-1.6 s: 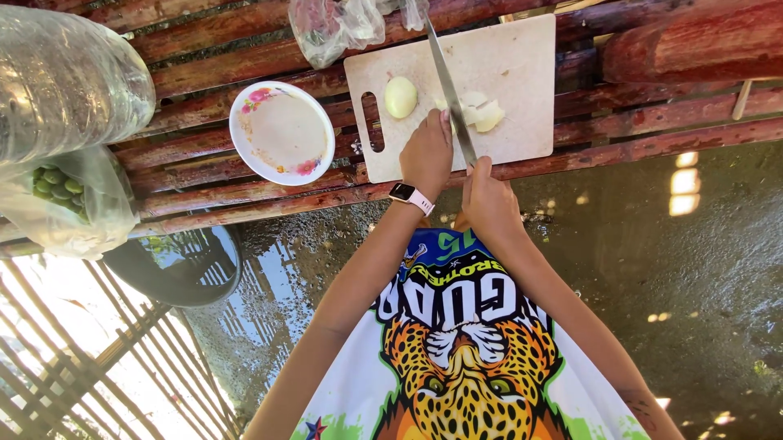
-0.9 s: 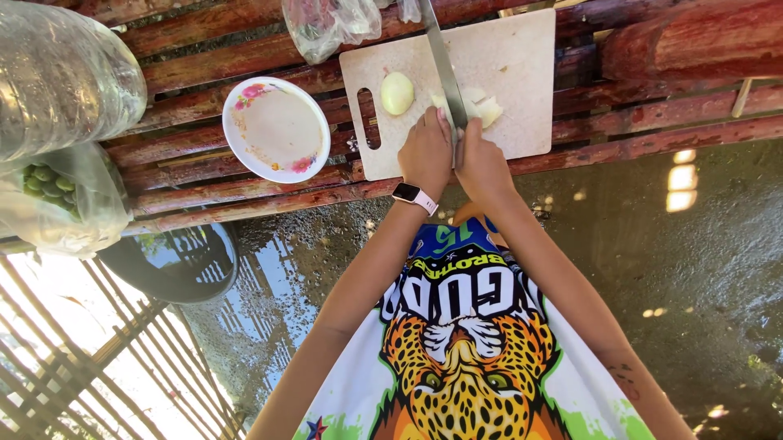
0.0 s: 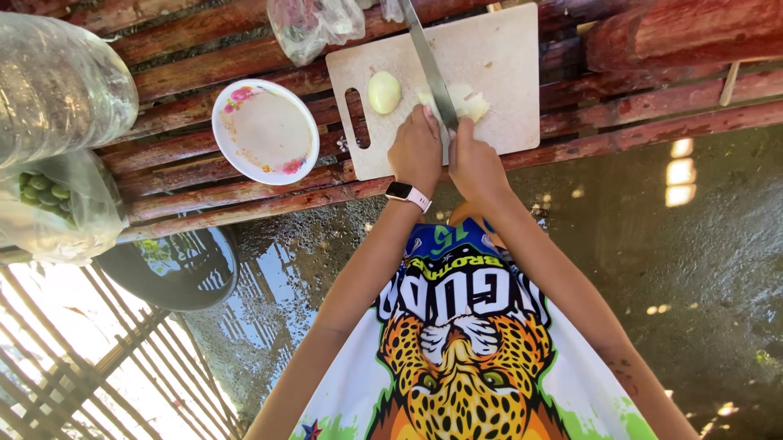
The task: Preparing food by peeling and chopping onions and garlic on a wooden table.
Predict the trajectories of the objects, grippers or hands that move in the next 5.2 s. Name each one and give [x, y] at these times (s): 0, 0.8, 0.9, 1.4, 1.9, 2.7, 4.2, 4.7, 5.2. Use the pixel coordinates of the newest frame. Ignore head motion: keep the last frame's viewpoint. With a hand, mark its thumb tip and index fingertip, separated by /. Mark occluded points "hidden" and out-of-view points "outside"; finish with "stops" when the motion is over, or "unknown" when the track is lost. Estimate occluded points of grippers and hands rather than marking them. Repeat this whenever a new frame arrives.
large kitchen knife with blue handle: [439, 90] [437, 108] [435, 105] [439, 100] [432, 105] [424, 90] [571, 182] [585, 120] [584, 152]
partly chopped white onion half: [458, 103] [457, 102] [457, 102] [460, 101] [455, 100] [458, 100] [487, 108] [494, 114] [504, 120]
left hand: [430, 108]/[426, 115] [431, 107]/[426, 114] [433, 109]/[427, 115] [430, 108]/[427, 115] [428, 106]/[425, 114] [431, 109]/[428, 112] [485, 131]/[514, 95] [463, 139]/[476, 90] [486, 124]/[504, 94]
right hand: [452, 138]/[464, 129] [455, 173]/[467, 167] [453, 171]/[463, 162] [454, 152]/[468, 142] [451, 161]/[463, 154] [446, 158]/[459, 145] [578, 214]/[617, 184] [615, 171]/[616, 154] [602, 198]/[597, 204]

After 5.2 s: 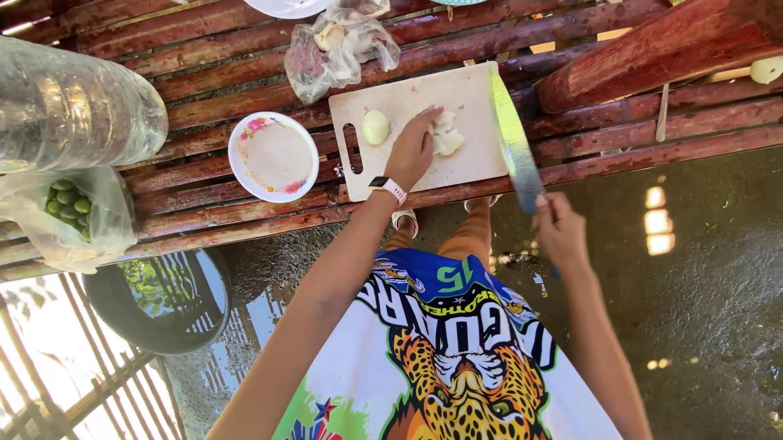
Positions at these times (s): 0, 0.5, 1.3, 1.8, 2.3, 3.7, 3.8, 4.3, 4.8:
large kitchen knife with blue handle: [519, 159] [452, 147] [436, 140] [339, 86] outside [419, 111] [424, 118] [413, 156] [385, 160]
partly chopped white onion half: [444, 132] [444, 120] [428, 108] [310, 58] outside hidden hidden hidden hidden
left hand: [429, 136]/[441, 109] [428, 111]/[432, 86] [411, 95]/[413, 72] [279, 51]/[281, 22] outside [367, 156]/[362, 141] [362, 156]/[353, 137] [358, 150]/[343, 117] [357, 145]/[339, 117]
right hand: [539, 200]/[536, 206] [465, 186]/[464, 197] [451, 178]/[452, 183] [370, 127]/[381, 134] outside/[269, 3] [456, 141]/[469, 142] [463, 145]/[481, 147] [438, 192]/[438, 204] [412, 197]/[412, 209]

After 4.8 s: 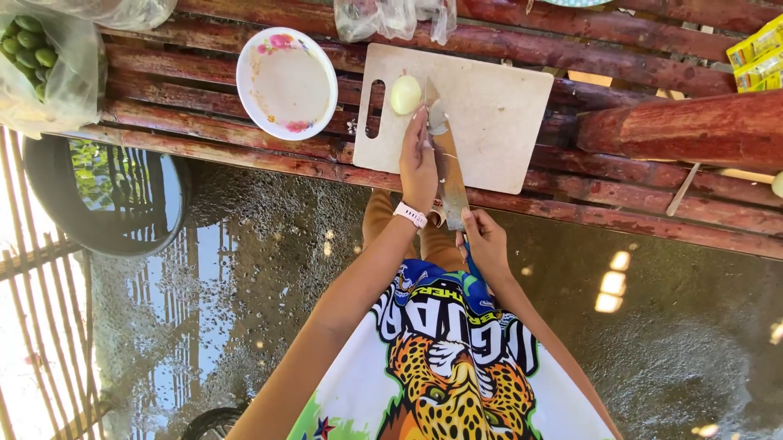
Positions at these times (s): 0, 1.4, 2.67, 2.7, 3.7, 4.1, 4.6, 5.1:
large kitchen knife with blue handle: [448, 169] outside [457, 151] [470, 145] [408, 137] [448, 146] [443, 152] [470, 145]
peeled white onion half: [405, 94] [405, 94] [367, 82] [367, 85] [357, 124] [363, 121] [366, 119] [372, 113]
left hand: [427, 145]/[421, 111] outside [359, 101]/[362, 61] [360, 102]/[362, 64] [364, 135]/[346, 111] [364, 132]/[353, 103] [367, 130]/[358, 101] [371, 123]/[358, 97]
right hand: [465, 213]/[459, 225] outside/[436, 14] [472, 195]/[480, 201] [476, 191]/[483, 197] [432, 161]/[446, 167] [454, 180]/[457, 184] [459, 191]/[464, 192] [480, 172]/[483, 172]

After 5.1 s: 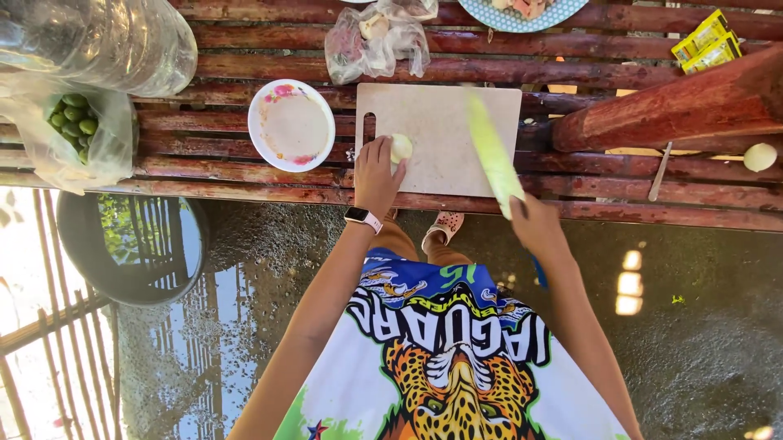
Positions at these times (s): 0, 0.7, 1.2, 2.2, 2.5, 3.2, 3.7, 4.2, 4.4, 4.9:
large kitchen knife with blue handle: [499, 174] [483, 158] [452, 153] [472, 134] [460, 146] [448, 166] [459, 175] [478, 159] [455, 155] [454, 149]
peeled white onion half: [399, 149] [430, 137] [429, 138] [427, 137] [434, 142] [434, 146] [430, 152] [433, 140] stops
left hand: [402, 161]/[388, 139] [431, 155]/[425, 124] [429, 154]/[425, 127] [429, 161]/[433, 125] [439, 153]/[420, 133] [432, 133]/[435, 143] [422, 159]/[443, 147] [437, 158]/[436, 127] stops
right hand: [512, 199]/[514, 197] [498, 202]/[505, 205] [465, 197]/[476, 198] [473, 180]/[484, 184] [467, 191]/[479, 192] [459, 207]/[465, 198] [487, 218]/[494, 224] [490, 211]/[499, 215] [457, 209]/[468, 209] [469, 197]/[481, 197]

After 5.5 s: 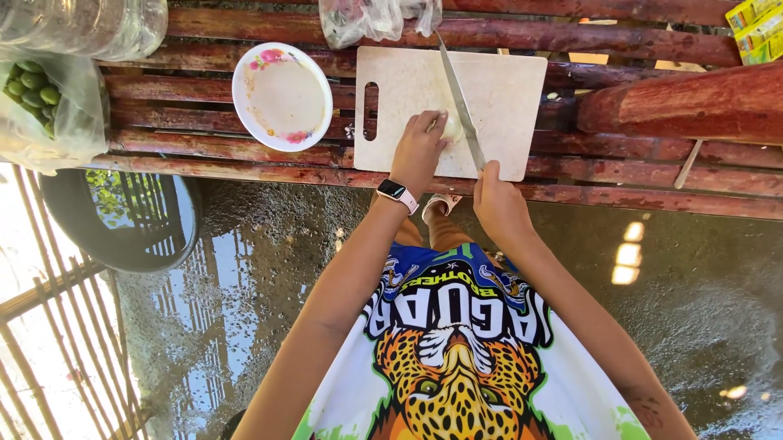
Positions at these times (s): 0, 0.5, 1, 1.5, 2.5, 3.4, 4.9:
large kitchen knife with blue handle: [466, 123] [460, 120] [463, 126] [461, 123] [450, 115] [449, 110] [445, 111]
left hand: [444, 144]/[446, 113] [445, 143]/[444, 114] [444, 143]/[445, 112] [442, 141]/[445, 112] [437, 140]/[440, 111] [439, 142]/[440, 115] [430, 136]/[432, 110]
right hand: [477, 176]/[488, 177] [472, 172]/[481, 168] [475, 181]/[486, 181] [473, 175]/[484, 176] [464, 167]/[475, 164] [462, 161]/[474, 157] [459, 158]/[474, 163]

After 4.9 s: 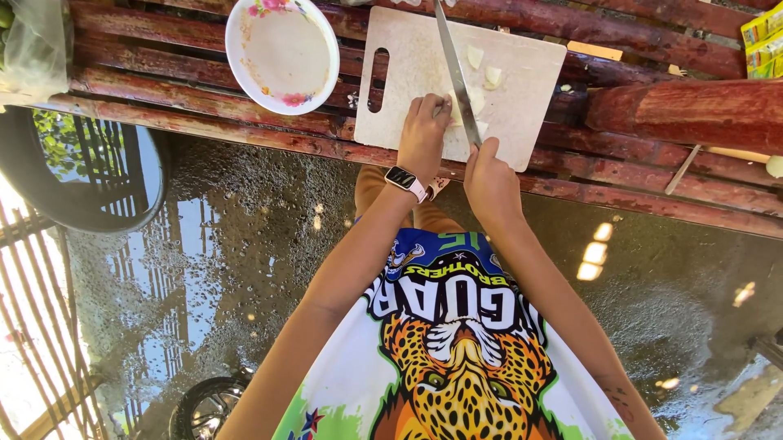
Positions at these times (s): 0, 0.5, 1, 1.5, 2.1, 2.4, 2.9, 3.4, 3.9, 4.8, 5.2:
large kitchen knife with blue handle: [462, 99] [454, 88] [465, 89] [453, 88] [484, 95] [481, 96] [483, 92] [486, 86] [482, 83] [480, 65] [482, 73]
peeled white onion half: [464, 106] [462, 100] [463, 106] [471, 100] [490, 88] [494, 80] [496, 81] [502, 80] [505, 76] [506, 73] [512, 70]
left hand: [443, 123]/[449, 96] [443, 124]/[447, 97] [444, 130]/[455, 100] [440, 131]/[460, 107] [446, 120]/[461, 111] [449, 84]/[439, 79] [452, 99]/[451, 82] [465, 84]/[449, 86] [469, 69]/[454, 82] stops
right hand: [471, 150]/[485, 156] [460, 137]/[473, 144] [474, 136]/[489, 142] [462, 140]/[475, 144] [496, 140]/[511, 144] [491, 145]/[506, 149] [494, 141]/[508, 144] [493, 141]/[506, 144] [485, 139]/[498, 144] [476, 127]/[487, 129] [484, 134]/[495, 137]

